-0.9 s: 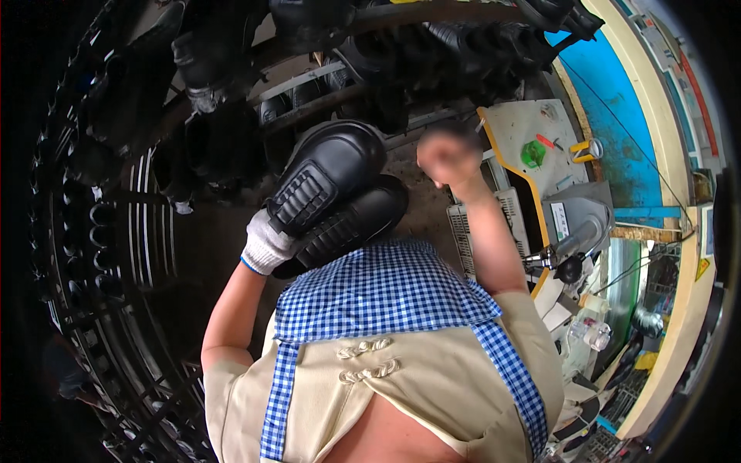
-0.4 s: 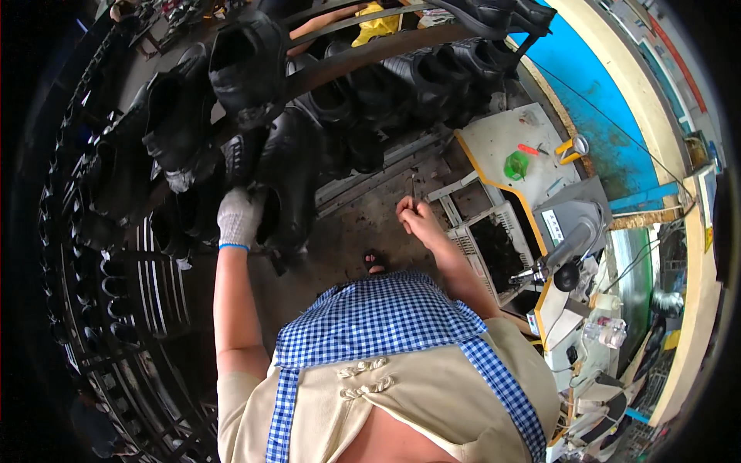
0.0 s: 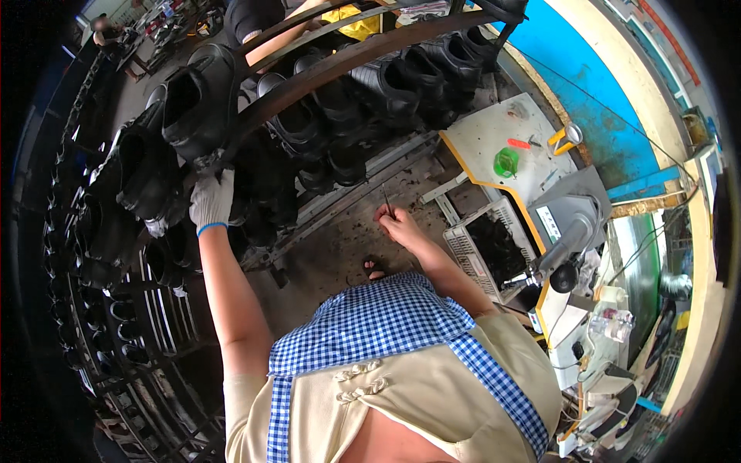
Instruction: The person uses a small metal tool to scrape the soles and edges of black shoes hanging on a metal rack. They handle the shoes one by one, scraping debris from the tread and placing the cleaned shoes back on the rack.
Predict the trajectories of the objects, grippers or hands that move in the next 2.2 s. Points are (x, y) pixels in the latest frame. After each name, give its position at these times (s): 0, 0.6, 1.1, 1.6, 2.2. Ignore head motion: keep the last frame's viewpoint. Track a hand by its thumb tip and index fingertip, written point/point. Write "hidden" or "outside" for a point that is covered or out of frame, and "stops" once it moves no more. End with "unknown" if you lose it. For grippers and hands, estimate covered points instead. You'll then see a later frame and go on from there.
pair of black shoes: (257, 181) (242, 187) stops
pair of black shoes: (315, 112) (320, 104) (316, 99) (307, 109) (358, 189)
small metal scraping tool: (387, 204) (417, 116) (397, 108) (393, 101) (440, 171)
left hand: (227, 168)/(210, 171) (317, 105)/(301, 99) (323, 105)/(298, 97) (308, 113)/(296, 111) (338, 224)/(338, 203)
right hand: (380, 218)/(376, 220) (397, 123)/(410, 104) (393, 113)/(410, 111) (392, 111)/(406, 106) (408, 191)/(406, 167)

